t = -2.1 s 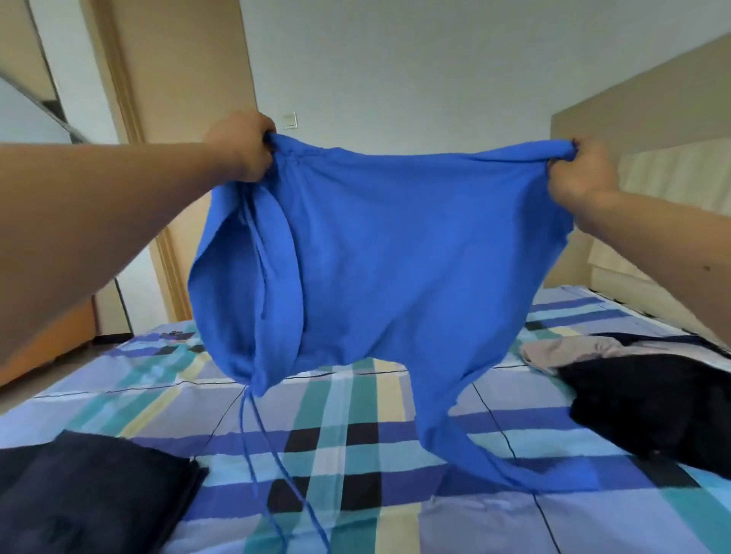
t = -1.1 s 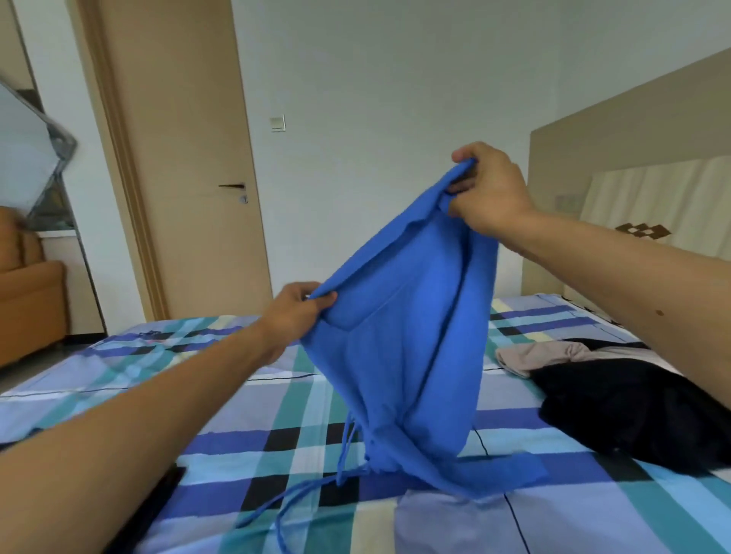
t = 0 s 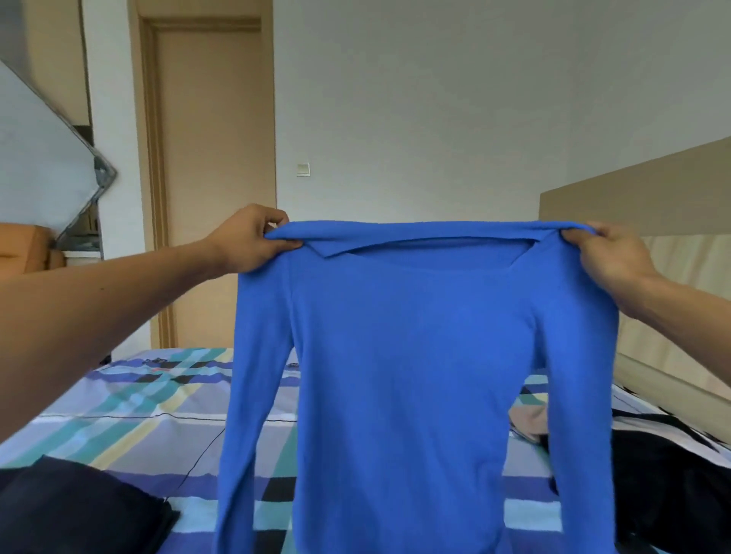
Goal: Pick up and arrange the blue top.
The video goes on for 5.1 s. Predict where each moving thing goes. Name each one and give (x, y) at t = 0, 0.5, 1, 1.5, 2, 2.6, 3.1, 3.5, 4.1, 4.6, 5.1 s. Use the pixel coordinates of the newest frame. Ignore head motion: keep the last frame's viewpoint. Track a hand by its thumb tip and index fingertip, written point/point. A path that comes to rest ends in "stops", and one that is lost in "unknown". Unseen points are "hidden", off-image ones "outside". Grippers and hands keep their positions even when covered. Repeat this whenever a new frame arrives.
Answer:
blue long-sleeved top: (411, 388) (406, 359) (380, 442) outside outside outside outside (359, 543) (374, 539) (368, 548) outside
left hand: (299, 243)/(282, 249) (262, 166)/(269, 188) (275, 244)/(268, 266) (375, 517)/(371, 484) outside outside outside (568, 542)/outside (534, 521)/(532, 530) outside/(555, 496) (404, 422)/(408, 418)
right hand: (567, 229)/(557, 243) (583, 211)/(559, 224) (530, 292)/(518, 313) (445, 461)/(461, 441) outside outside outside (649, 512)/(634, 516) outside (590, 504)/(579, 508) (497, 511)/(495, 477)

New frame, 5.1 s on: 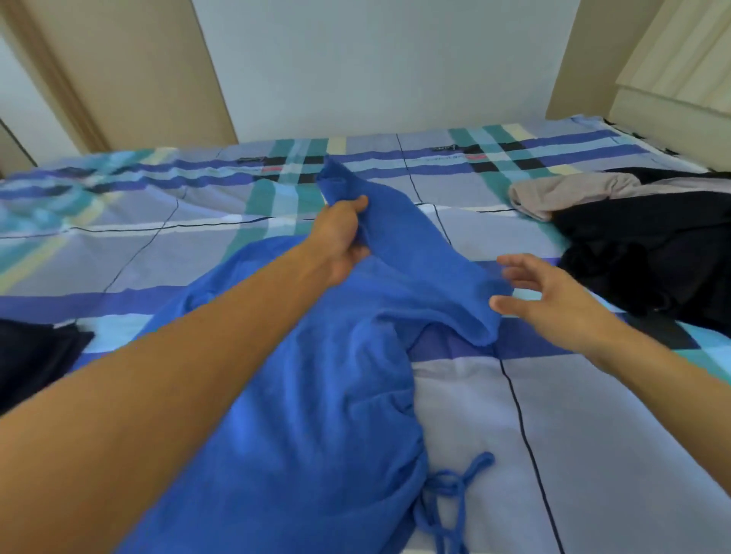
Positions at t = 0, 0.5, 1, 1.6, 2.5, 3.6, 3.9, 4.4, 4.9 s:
blue long-sleeved top: (308, 388) (312, 397) (304, 404) (318, 355) (338, 348) (314, 379) (312, 376) (317, 365) (334, 350)
left hand: (365, 205)/(372, 199) (210, 279)/(208, 271) (125, 438)/(145, 407) outside (23, 317)/(6, 309) (253, 282)/(262, 268) (258, 270)/(250, 266) (275, 252)/(273, 255) (264, 211)/(271, 212)
right hand: (489, 304)/(492, 265) (453, 318)/(455, 283) (214, 366)/(220, 330) (213, 363)/(221, 334) (195, 345)/(217, 300) (348, 290)/(361, 282) (391, 243)/(389, 233) (406, 259)/(420, 248) (396, 222)/(401, 223)

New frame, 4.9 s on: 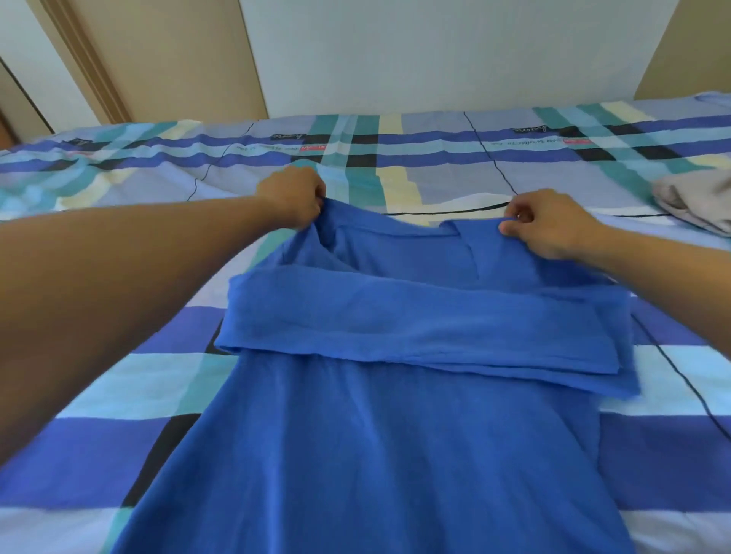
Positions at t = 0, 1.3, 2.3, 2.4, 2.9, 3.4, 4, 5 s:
blue long-sleeved top: (394, 400) outside (408, 461) (408, 434) (395, 408) (386, 434) outside outside
left hand: (308, 200)/(316, 203) outside (268, 288)/(255, 299) (283, 286)/(270, 289) (325, 289)/(302, 263) (288, 238)/(282, 219) (240, 433)/(216, 428) (401, 441)/(370, 344)
right hand: (500, 225)/(508, 228) outside/(568, 529) (536, 321)/(576, 249) (513, 304)/(548, 230) (495, 313)/(485, 307) (511, 235)/(512, 204) (598, 451)/(638, 435) (616, 402)/(599, 411)

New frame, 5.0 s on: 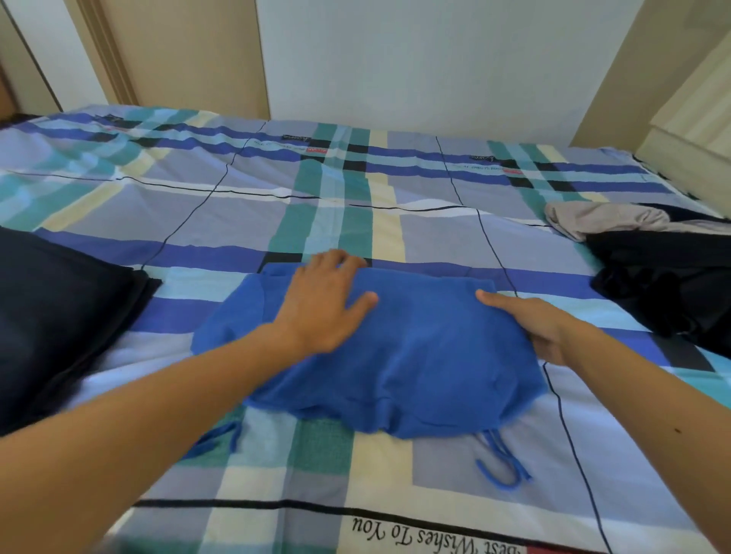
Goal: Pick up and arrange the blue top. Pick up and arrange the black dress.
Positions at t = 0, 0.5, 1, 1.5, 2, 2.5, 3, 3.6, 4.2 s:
blue long-sleeved top: (388, 348) (375, 348) (291, 346) (295, 344) (297, 342) (43, 246) outside (59, 299) (59, 299)
left hand: (377, 292)/(364, 262) (424, 316)/(414, 333) (283, 268)/(276, 291) (289, 287)/(260, 296) (276, 300)/(273, 307) (18, 165)/(46, 194) outside outside (419, 265)/(416, 244)
right hand: (474, 297)/(474, 311) (450, 310)/(464, 281) (282, 237)/(300, 212) (314, 335)/(320, 298) (320, 314)/(320, 288) (121, 196)/(116, 150) outside (7, 234)/(48, 181) (447, 247)/(458, 212)

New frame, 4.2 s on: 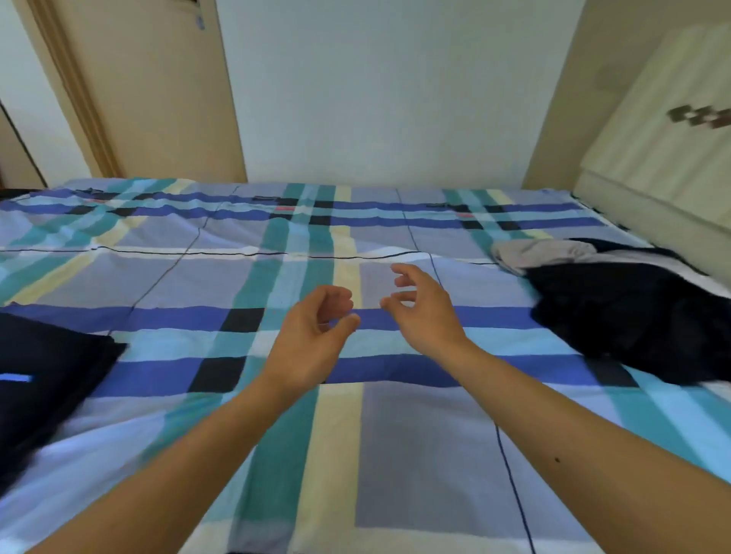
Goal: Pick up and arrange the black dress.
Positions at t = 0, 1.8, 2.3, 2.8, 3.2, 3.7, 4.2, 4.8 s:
black dress with beige knit top: (634, 306) (383, 375) (360, 372) (353, 369) (358, 368) (395, 375) (391, 373) (347, 366)
right hand: (383, 296)/(391, 264) (482, 349)/(512, 312) (347, 409)/(349, 370) (425, 341)/(461, 332) (414, 338)/(430, 264) (434, 315)/(426, 315) (427, 322)/(457, 271) (368, 426)/(367, 303)

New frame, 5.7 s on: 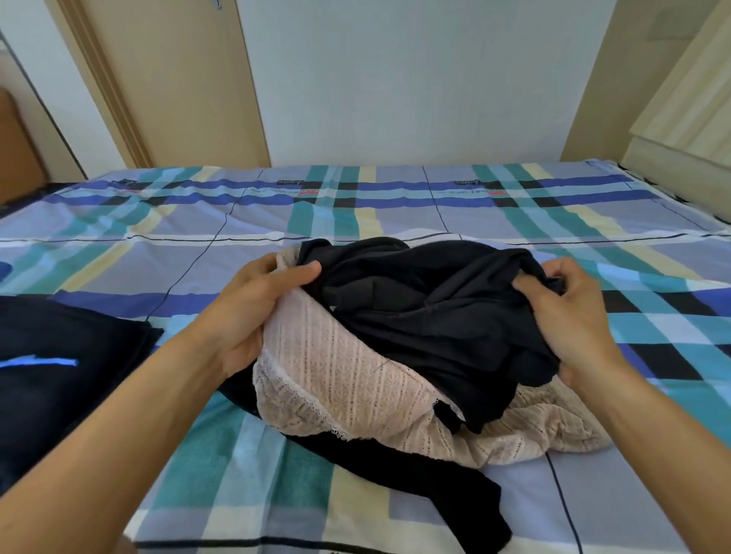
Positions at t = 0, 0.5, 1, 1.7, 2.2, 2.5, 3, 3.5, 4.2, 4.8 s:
black dress with beige knit top: (405, 354) (383, 404) (440, 368) (437, 375) (405, 393) (393, 393) (420, 354) (447, 351) (452, 343) (445, 331)
left hand: (322, 266)/(324, 266) (427, 343)/(414, 253) (372, 369)/(391, 349) (325, 375)/(326, 317) (370, 367)/(395, 336) (400, 343)/(405, 336) (323, 317)/(327, 297) (305, 313)/(304, 325) (365, 283)/(377, 262) (420, 257)/(387, 175)
right hand: (512, 271)/(535, 285) (415, 348)/(410, 311) (549, 267)/(543, 259) (570, 262)/(551, 272) (453, 327)/(445, 315) (448, 390)/(454, 330) (540, 275)/(532, 271) (618, 259)/(610, 266) (365, 443)/(384, 322) (513, 209)/(481, 212)

